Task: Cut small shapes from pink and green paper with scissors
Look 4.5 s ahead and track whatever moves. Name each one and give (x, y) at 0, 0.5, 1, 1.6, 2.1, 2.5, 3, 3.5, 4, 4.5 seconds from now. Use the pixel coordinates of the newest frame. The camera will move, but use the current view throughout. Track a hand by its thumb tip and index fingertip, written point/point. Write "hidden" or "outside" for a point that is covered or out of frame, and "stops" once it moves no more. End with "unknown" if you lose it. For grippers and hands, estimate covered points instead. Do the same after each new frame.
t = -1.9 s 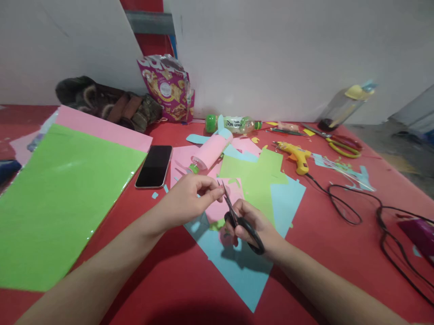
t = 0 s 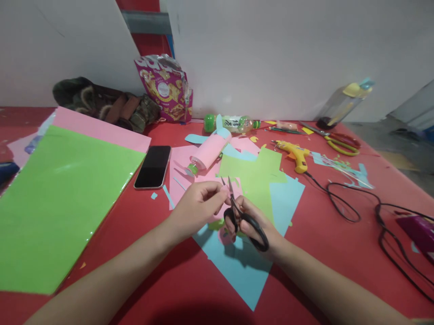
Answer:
black-handled scissors: (238, 214) (258, 196) (264, 199) (265, 199) (265, 198) (267, 197) (268, 198) (269, 199) (269, 201) (265, 198)
small pink paper piece: (229, 193) (234, 202) (237, 208) (237, 207) (237, 205) (237, 204) (237, 206) (238, 208) (238, 210) (238, 206)
left hand: (229, 191)/(224, 206) (233, 199)/(227, 215) (241, 207)/(232, 226) (240, 207)/(232, 226) (242, 208)/(231, 226) (239, 205)/(226, 222) (244, 208)/(233, 228) (245, 211)/(232, 230) (247, 214)/(236, 235) (243, 207)/(230, 228)
right hand: (242, 223)/(241, 216) (239, 207)/(257, 201) (240, 213)/(263, 200) (242, 211)/(262, 202) (242, 209)/(263, 200) (242, 209)/(264, 201) (242, 210)/(263, 200) (243, 212)/(263, 200) (242, 214)/(263, 200) (242, 206)/(263, 200)

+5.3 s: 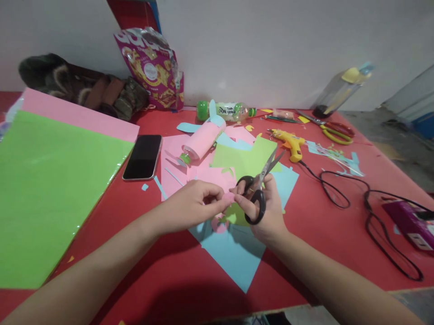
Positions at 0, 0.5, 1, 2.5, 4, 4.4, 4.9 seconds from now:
left hand: (235, 199)/(217, 215) (235, 199)/(216, 216) (234, 198)/(217, 215) (235, 200)/(217, 220) (232, 195)/(227, 207) stops

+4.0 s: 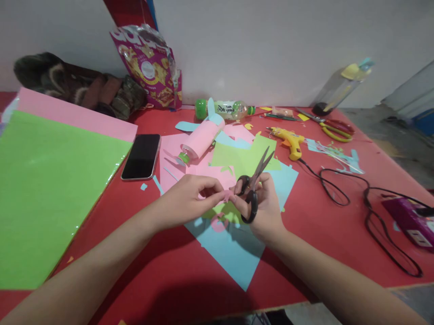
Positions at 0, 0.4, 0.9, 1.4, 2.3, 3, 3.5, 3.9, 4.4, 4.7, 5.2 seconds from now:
black-handled scissors: (252, 185) (252, 185) (252, 185) (251, 183) (228, 207) (229, 208) (229, 206) (230, 204) stops
small pink paper piece: (227, 194) (227, 194) (228, 194) (223, 189) (212, 179) (215, 183) (216, 184) (218, 182) stops
left hand: (231, 193)/(226, 206) (230, 194)/(223, 206) (232, 195)/(223, 207) (223, 188)/(219, 198) (213, 182)/(205, 192) (218, 185)/(207, 197) (218, 184)/(203, 200) (219, 180)/(204, 198) (223, 179)/(213, 195) stops
right hand: (231, 195)/(254, 187) (230, 196)/(254, 187) (230, 197)/(253, 187) (231, 193)/(252, 185) (227, 222)/(231, 206) (228, 223)/(230, 206) (230, 218)/(231, 205) (232, 216)/(233, 205) stops

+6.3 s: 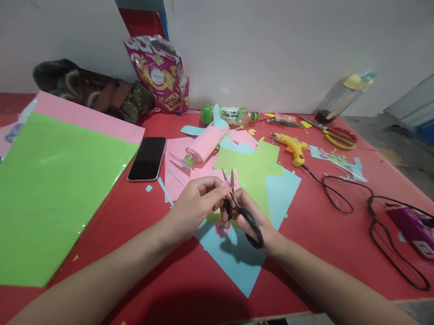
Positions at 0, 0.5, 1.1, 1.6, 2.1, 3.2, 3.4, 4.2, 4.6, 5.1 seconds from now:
black-handled scissors: (236, 208) (235, 206) (235, 206) (234, 204) (248, 190) (258, 186) (258, 186) (253, 188) (257, 186) (236, 201)
small pink paper piece: (229, 186) (228, 186) (228, 184) (226, 184) (228, 207) (235, 195) (235, 195) (233, 201) (237, 197) (218, 172)
left hand: (230, 186)/(221, 201) (231, 186)/(222, 200) (230, 184)/(220, 200) (228, 183)/(222, 197) (230, 205)/(219, 219) (238, 197)/(233, 208) (236, 197)/(234, 207) (233, 205)/(230, 213) (239, 199)/(232, 212) (217, 173)/(213, 182)
right hand: (239, 218)/(238, 210) (238, 217)/(238, 210) (235, 218)/(237, 209) (232, 213)/(239, 208) (231, 205)/(249, 192) (238, 195)/(260, 188) (238, 195)/(260, 188) (233, 202)/(255, 191) (236, 196)/(259, 189) (237, 212)/(239, 202)

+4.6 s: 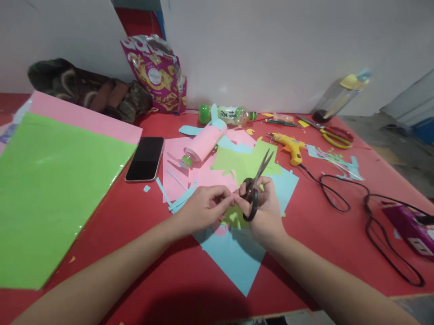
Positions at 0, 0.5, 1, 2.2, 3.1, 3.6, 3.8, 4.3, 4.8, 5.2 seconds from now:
black-handled scissors: (254, 185) (233, 200) (230, 206) (231, 207) (231, 206) (230, 208) stops
small pink paper piece: (234, 196) (216, 171) (217, 176) (219, 178) (221, 179) (219, 179) (219, 179) (216, 180) stops
left hand: (236, 198)/(230, 211) (214, 172)/(211, 182) (216, 177)/(213, 188) (218, 179)/(216, 191) (219, 180)/(217, 191) (219, 179)/(214, 192) (218, 178)/(213, 192) (216, 178)/(210, 192) (216, 179)/(208, 195) (216, 180)/(210, 196)
right hand: (234, 196)/(256, 188) (234, 211)/(237, 201) (231, 220)/(234, 208) (237, 219)/(234, 209) (236, 220)/(234, 210) (233, 220)/(233, 210) (233, 220)/(233, 210) (230, 222)/(231, 211) stops

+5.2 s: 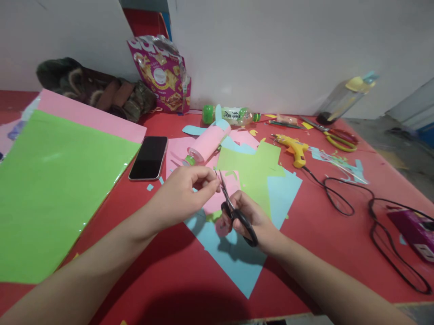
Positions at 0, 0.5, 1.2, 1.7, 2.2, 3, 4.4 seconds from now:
black-handled scissors: (232, 209) (235, 203) (253, 189) (243, 196) (239, 201) (233, 211) (235, 209)
small pink paper piece: (220, 181) (217, 174) (233, 196) (228, 206) (221, 191) (218, 185) (222, 188)
left hand: (221, 181)/(215, 197) (218, 177)/(214, 188) (234, 198)/(227, 210) (228, 208)/(223, 218) (223, 191)/(215, 201) (221, 189)/(211, 198) (224, 189)/(212, 205)
right hand: (233, 222)/(235, 211) (238, 218)/(238, 205) (232, 202)/(253, 192) (224, 213)/(245, 195) (224, 221)/(241, 199) (236, 233)/(235, 207) (246, 227)/(236, 211)

